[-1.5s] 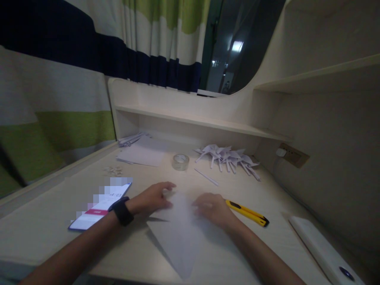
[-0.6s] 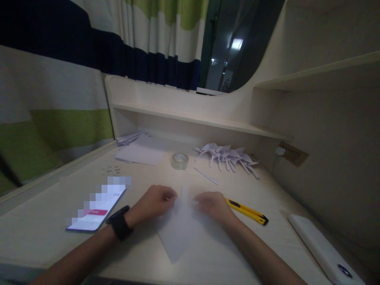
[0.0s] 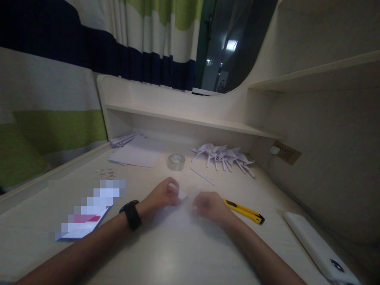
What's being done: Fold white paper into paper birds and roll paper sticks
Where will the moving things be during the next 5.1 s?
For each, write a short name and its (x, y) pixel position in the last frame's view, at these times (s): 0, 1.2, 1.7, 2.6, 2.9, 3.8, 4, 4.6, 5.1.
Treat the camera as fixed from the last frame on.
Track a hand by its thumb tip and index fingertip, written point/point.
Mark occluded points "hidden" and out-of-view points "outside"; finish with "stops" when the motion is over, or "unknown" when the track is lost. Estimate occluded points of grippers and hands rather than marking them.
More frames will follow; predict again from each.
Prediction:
white paper pinwheel: (183, 211) (181, 208) (181, 208) (183, 209) (183, 208) (182, 215) (182, 216) (180, 223) (179, 230)
left hand: (181, 202)/(178, 188) (186, 207)/(186, 204) (185, 208)/(186, 206) (190, 213)/(191, 213) (189, 211)/(188, 209) (187, 213)/(186, 210) (186, 214)/(187, 208) (188, 217)/(187, 213) (186, 213)/(184, 220)
right hand: (192, 216)/(194, 208) (191, 216)/(192, 209) (191, 216)/(192, 210) (189, 222)/(190, 214) (190, 224)/(190, 213) (191, 226)/(191, 215) (193, 228)/(191, 217) (193, 229)/(194, 218) (192, 221)/(197, 214)

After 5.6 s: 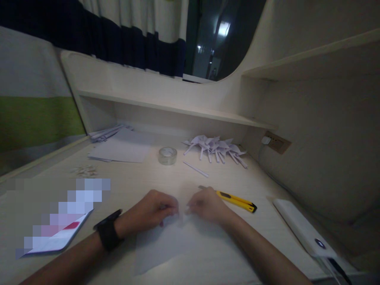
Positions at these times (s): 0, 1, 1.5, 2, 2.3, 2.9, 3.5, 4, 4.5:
white paper pinwheel: (172, 230) (175, 216) (174, 216) (174, 219) (174, 223) (174, 214) (171, 206) (168, 209) (172, 209)
left hand: (177, 210)/(174, 219) (176, 207)/(172, 218) (178, 207)/(172, 218) (179, 206)/(176, 214) (179, 201)/(174, 210) (180, 202)/(176, 205) (163, 180)/(162, 178) (174, 188)/(178, 179) (169, 190)/(173, 193)
right hand: (187, 212)/(187, 210) (183, 213)/(186, 214) (183, 211)/(186, 212) (183, 206)/(187, 206) (188, 204)/(186, 208) (178, 216)/(180, 203) (179, 213)/(178, 208) (179, 218)/(176, 216) (182, 213)/(178, 208)

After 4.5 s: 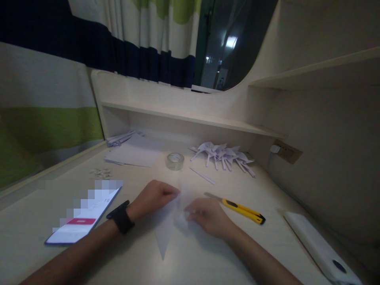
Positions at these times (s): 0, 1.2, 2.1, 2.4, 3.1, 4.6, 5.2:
left hand: (176, 195)/(179, 198) (180, 206)/(178, 189) (181, 206)/(177, 186) (181, 205)/(177, 186) (182, 207)/(179, 188) (179, 206)/(180, 195) (180, 206)/(180, 194)
right hand: (188, 218)/(184, 213) (184, 222)/(178, 218) (185, 220)/(178, 218) (186, 220)/(180, 217) (186, 219)/(179, 218) (187, 216)/(180, 216) (186, 216)/(184, 208)

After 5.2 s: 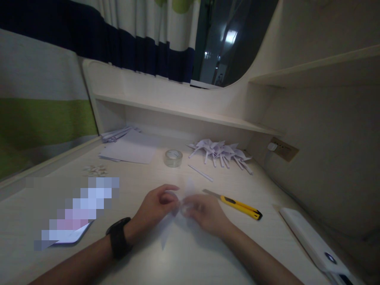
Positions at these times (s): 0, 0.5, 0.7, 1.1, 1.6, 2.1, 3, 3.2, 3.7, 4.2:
white paper pinwheel: (181, 208) (181, 208) (180, 208) (181, 208) (182, 207) (183, 205) (186, 203) (186, 204) (184, 204) (182, 200)
left hand: (180, 203)/(179, 191) (179, 201)/(175, 192) (180, 202)/(175, 192) (179, 202)/(176, 193) (180, 204)/(178, 195) (179, 205)/(177, 195) (168, 235)/(186, 221) (176, 224)/(179, 228) (174, 212)/(173, 214) (163, 201)/(157, 189)
right hand: (186, 214)/(183, 205) (184, 213)/(188, 202) (183, 213)/(188, 202) (182, 213)/(187, 204) (184, 211)/(187, 205) (186, 210)/(186, 205) (196, 196)/(196, 200) (196, 196)/(196, 200) (193, 200)/(192, 203) (199, 196)/(198, 198)

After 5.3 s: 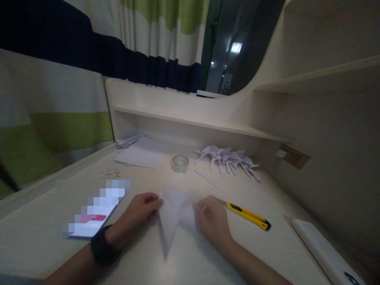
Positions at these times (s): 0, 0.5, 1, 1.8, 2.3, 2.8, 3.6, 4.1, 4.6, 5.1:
white paper pinwheel: (180, 211) (179, 216) (176, 220) (180, 222) (182, 209) (190, 202) stops
left hand: (165, 199)/(162, 209) (167, 222)/(171, 222) (162, 215)/(172, 214) (173, 210)/(173, 214) (179, 198)/(181, 199) (186, 194)/(177, 192) (186, 199)/(179, 197) stops
right hand: (197, 205)/(198, 211) (192, 212)/(192, 218) (190, 219)/(189, 224) (189, 220)/(185, 218) (190, 217)/(189, 216) (199, 211)/(195, 211) (198, 215)/(196, 214) stops

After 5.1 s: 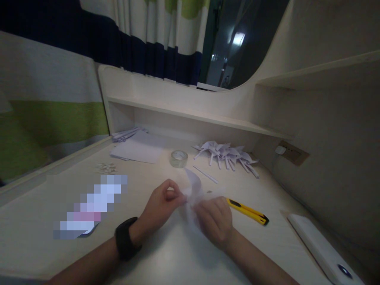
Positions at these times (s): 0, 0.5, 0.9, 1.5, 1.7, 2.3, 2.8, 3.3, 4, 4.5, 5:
white paper pinwheel: (192, 199) (192, 199) (191, 200) (190, 201) (190, 203) (189, 203) (188, 204) (189, 205) (191, 200) (200, 190) (198, 187)
left hand: (186, 197)/(179, 194) (184, 198)/(182, 195) (184, 201)/(181, 197) (180, 200)/(179, 201) (181, 202)/(180, 204) (179, 200)/(180, 205) (177, 200)/(178, 207) (180, 202)/(178, 210) (178, 196)/(177, 195) (198, 208)/(205, 194) (193, 191)/(199, 187)
right hand: (198, 212)/(195, 209) (201, 206)/(200, 206) (201, 208)/(200, 209) (200, 204)/(199, 205) (202, 205)/(200, 205) (201, 204)/(199, 205) (200, 206)/(197, 207) (199, 206)/(196, 207) (204, 196)/(201, 199) (214, 193)/(211, 194) (208, 194)/(207, 195)

